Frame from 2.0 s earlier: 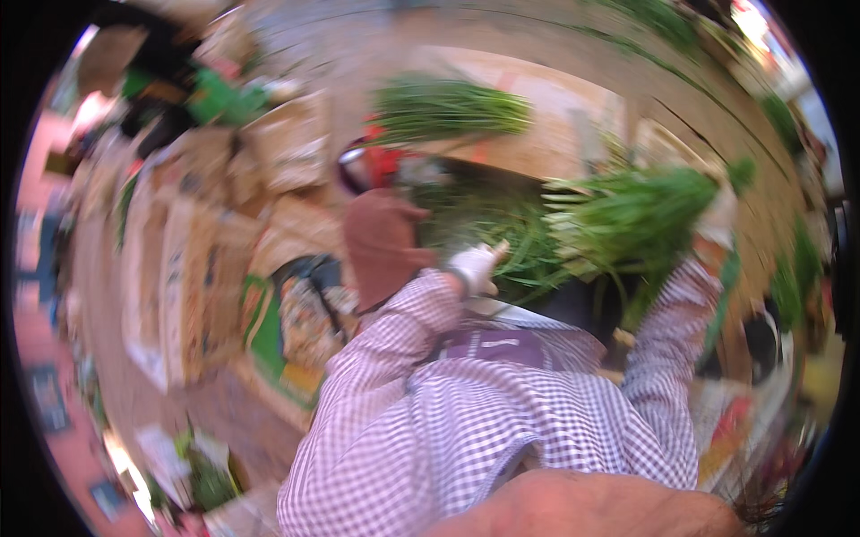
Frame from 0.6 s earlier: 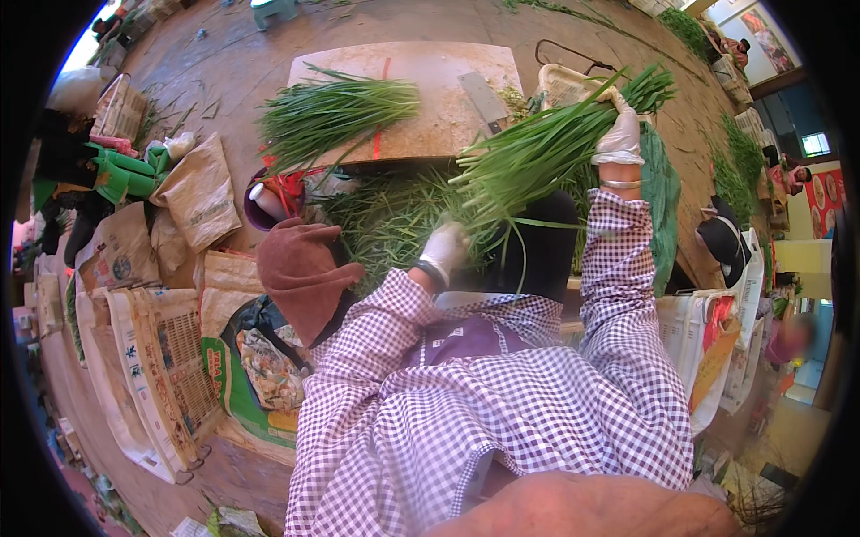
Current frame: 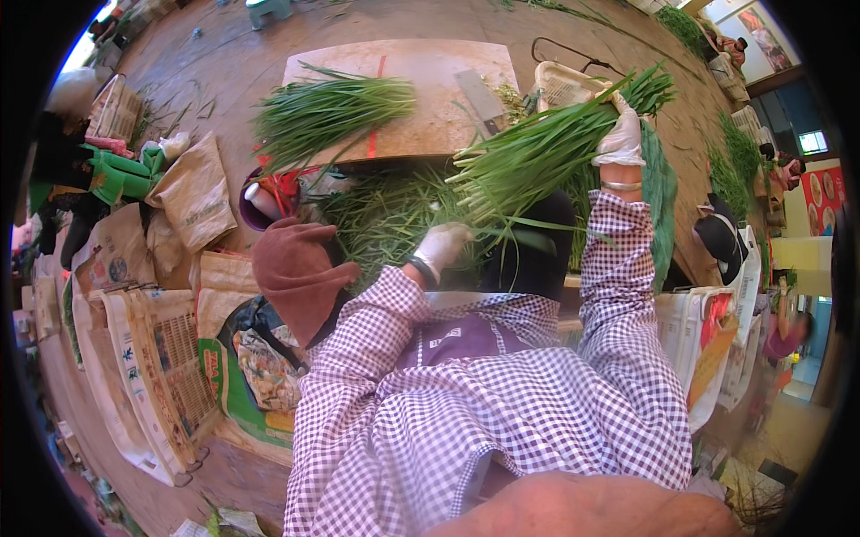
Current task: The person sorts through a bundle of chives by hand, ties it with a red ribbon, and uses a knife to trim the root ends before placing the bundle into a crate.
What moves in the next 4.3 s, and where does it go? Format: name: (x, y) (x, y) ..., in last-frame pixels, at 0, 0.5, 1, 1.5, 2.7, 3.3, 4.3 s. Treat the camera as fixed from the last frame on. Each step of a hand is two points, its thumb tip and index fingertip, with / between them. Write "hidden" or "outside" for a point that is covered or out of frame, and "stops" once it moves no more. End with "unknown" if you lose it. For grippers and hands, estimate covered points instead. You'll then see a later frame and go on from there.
large bundle of green chives: (551, 148) (548, 153) (552, 159) (559, 164) (553, 181) (545, 180) (540, 171)
left hand: (464, 228)/(471, 235) (478, 233)/(488, 214) (486, 243)/(491, 229) (430, 275)/(427, 282) (455, 203)/(452, 199) (457, 213)/(478, 208) (412, 215)/(421, 225)
right hand: (610, 90)/(606, 92) (614, 97)/(606, 97) (623, 100)/(614, 100) (631, 106)/(621, 102) (602, 111)/(586, 102) (616, 115)/(607, 116) (617, 114)/(610, 112)

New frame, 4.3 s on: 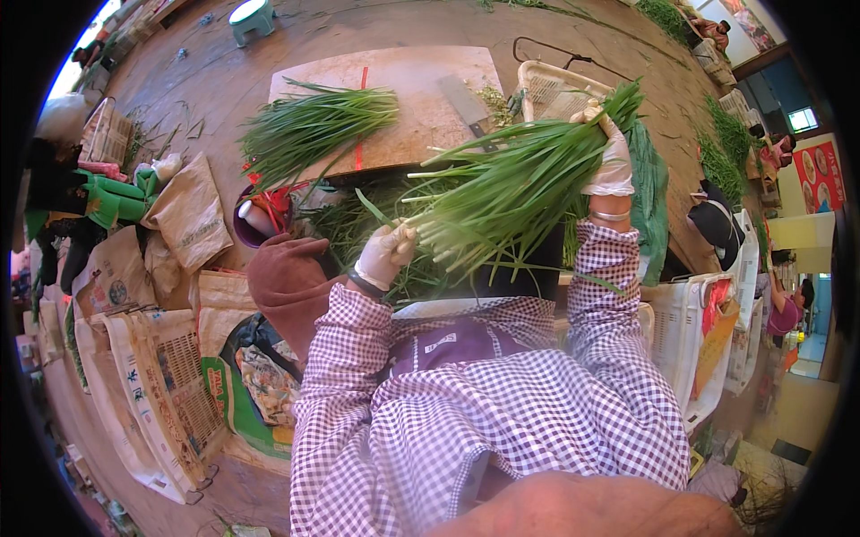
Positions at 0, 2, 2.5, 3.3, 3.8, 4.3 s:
large bundle of green chives: (527, 175) (525, 172) (525, 167) (519, 167) (542, 154) (535, 155)
left hand: (402, 226)/(412, 235) (476, 258)/(488, 242) (470, 229)/(479, 226) (470, 233)/(471, 225) (436, 267)/(430, 262) (461, 243)/(469, 248)
right hand: (601, 112)/(594, 110) (591, 111)/(587, 113) (583, 104)/(580, 109) (574, 101)/(568, 108) (602, 96)/(599, 96) (596, 93)/(594, 93)

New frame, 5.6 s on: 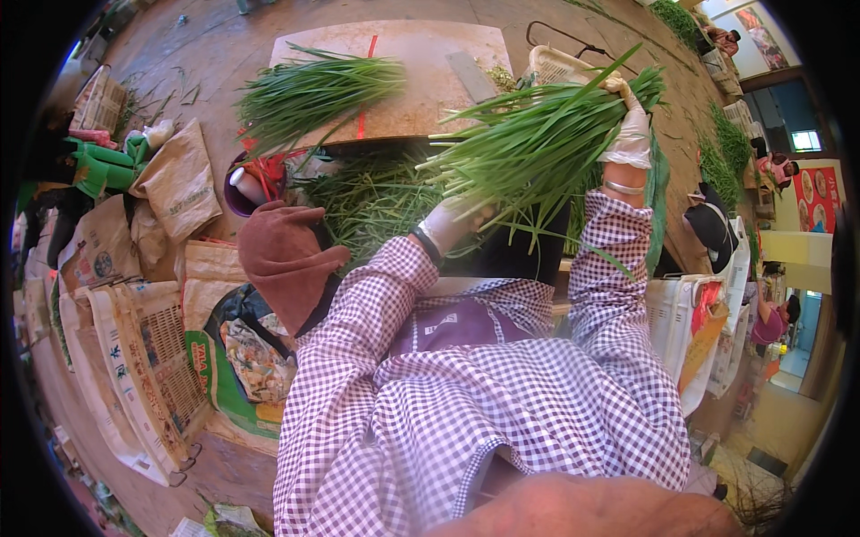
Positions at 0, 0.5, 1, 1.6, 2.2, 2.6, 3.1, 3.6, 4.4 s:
large bundle of green chives: (540, 136) (552, 134) (540, 134) (525, 140) (556, 130) (542, 128) (534, 127) (554, 119) (545, 119)
left hand: (473, 196)/(486, 194) (465, 212)/(466, 196) (464, 189)/(473, 185) (441, 207)/(447, 210) (472, 221)/(462, 187) (453, 221)/(457, 225) (483, 216)/(483, 205) (429, 260)/(426, 256) (450, 223)/(452, 228)
right hand: (618, 82)/(616, 83) (632, 78)/(630, 80) (617, 77)/(614, 78) (606, 84)/(599, 87) (624, 79)/(621, 80) (621, 75)/(617, 75) (610, 75)/(607, 76) (626, 74)/(619, 75) (625, 71)/(620, 74)

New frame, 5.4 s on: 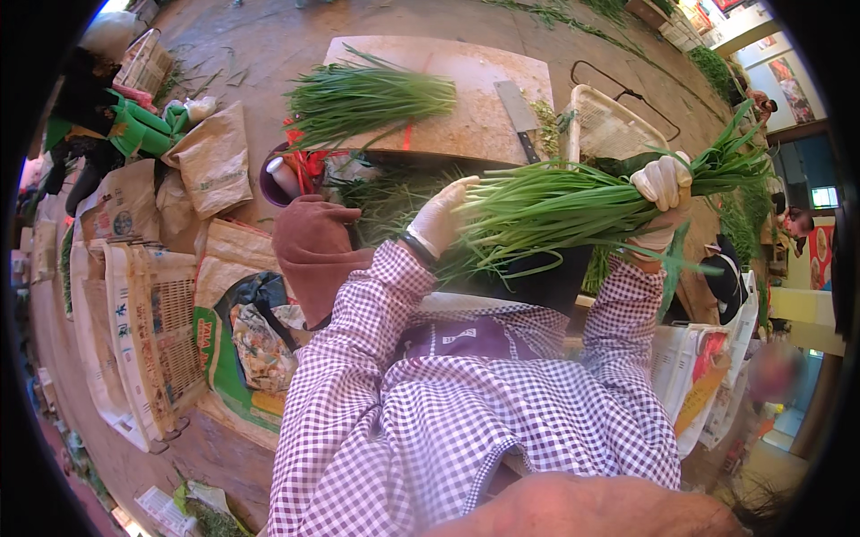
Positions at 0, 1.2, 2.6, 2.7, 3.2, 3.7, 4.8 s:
large bundle of green chives: (591, 201) (342, 201) (302, 243) stops
left hand: (457, 181)/(478, 180) (249, 188)/(256, 182) (226, 259)/(232, 249) (228, 259)/(233, 252) (230, 257)/(236, 247) stops
right hand: (692, 184)/(688, 187) (485, 169)/(475, 158) (408, 279)/(395, 261) (417, 260)/(412, 250) (388, 216)/(386, 202) (393, 203)/(398, 197) (439, 190)/(447, 188)

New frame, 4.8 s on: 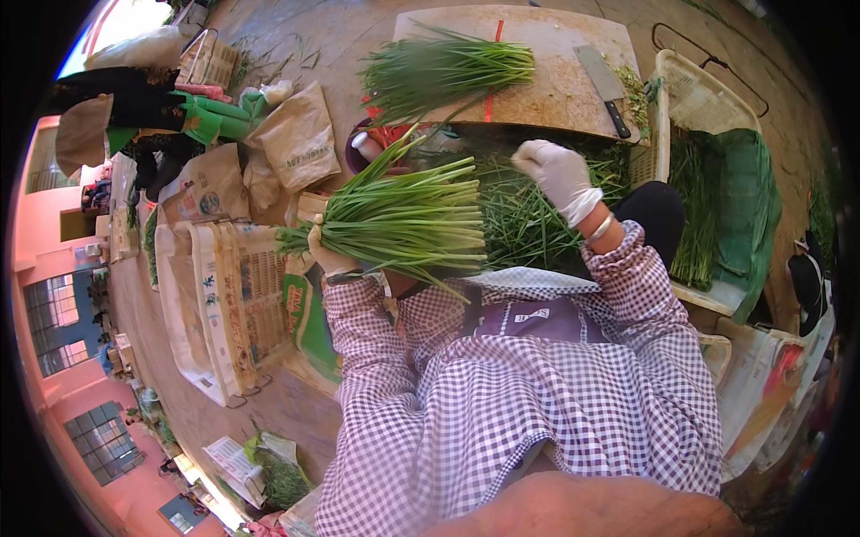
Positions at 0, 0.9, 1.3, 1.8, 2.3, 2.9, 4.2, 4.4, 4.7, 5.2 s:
right hand: (520, 164)/(528, 162) (531, 162)/(538, 157) (461, 209)/(454, 209) (554, 191)/(553, 189) (464, 199)/(460, 199) (452, 200)/(445, 199) (456, 220)/(459, 222) (470, 220)/(477, 211) (555, 178)/(557, 175) (458, 228)/(447, 226)

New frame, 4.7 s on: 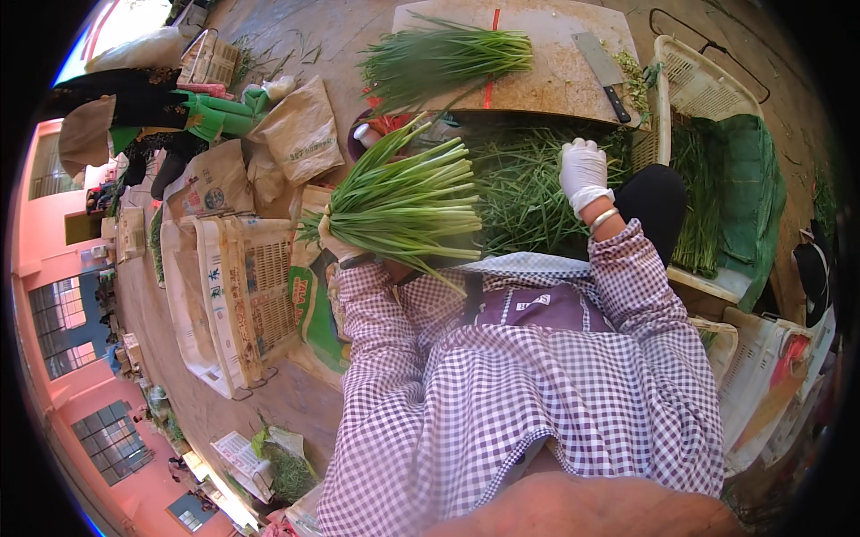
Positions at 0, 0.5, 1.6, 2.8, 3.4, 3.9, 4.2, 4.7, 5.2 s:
large bundle of green chives: (390, 207) (387, 206) (390, 207) (382, 217) (365, 229) (353, 217) (351, 209) (363, 205) (385, 189)
left hand: (326, 215)/(333, 205) (324, 217)/(333, 203) (324, 215)/(332, 203) (312, 218)/(316, 214) (302, 227)/(308, 226) (300, 193)/(304, 195) (298, 195)/(303, 195) (303, 200)/(310, 202) (316, 189)/(321, 190)
right hand: (555, 163)/(556, 160) (458, 213)/(447, 212) (464, 192)/(453, 182) (482, 161)/(487, 159) (462, 145)/(443, 102) (447, 238)/(425, 174) (442, 252)/(418, 171) (442, 216)/(421, 170) (474, 203)/(455, 162)

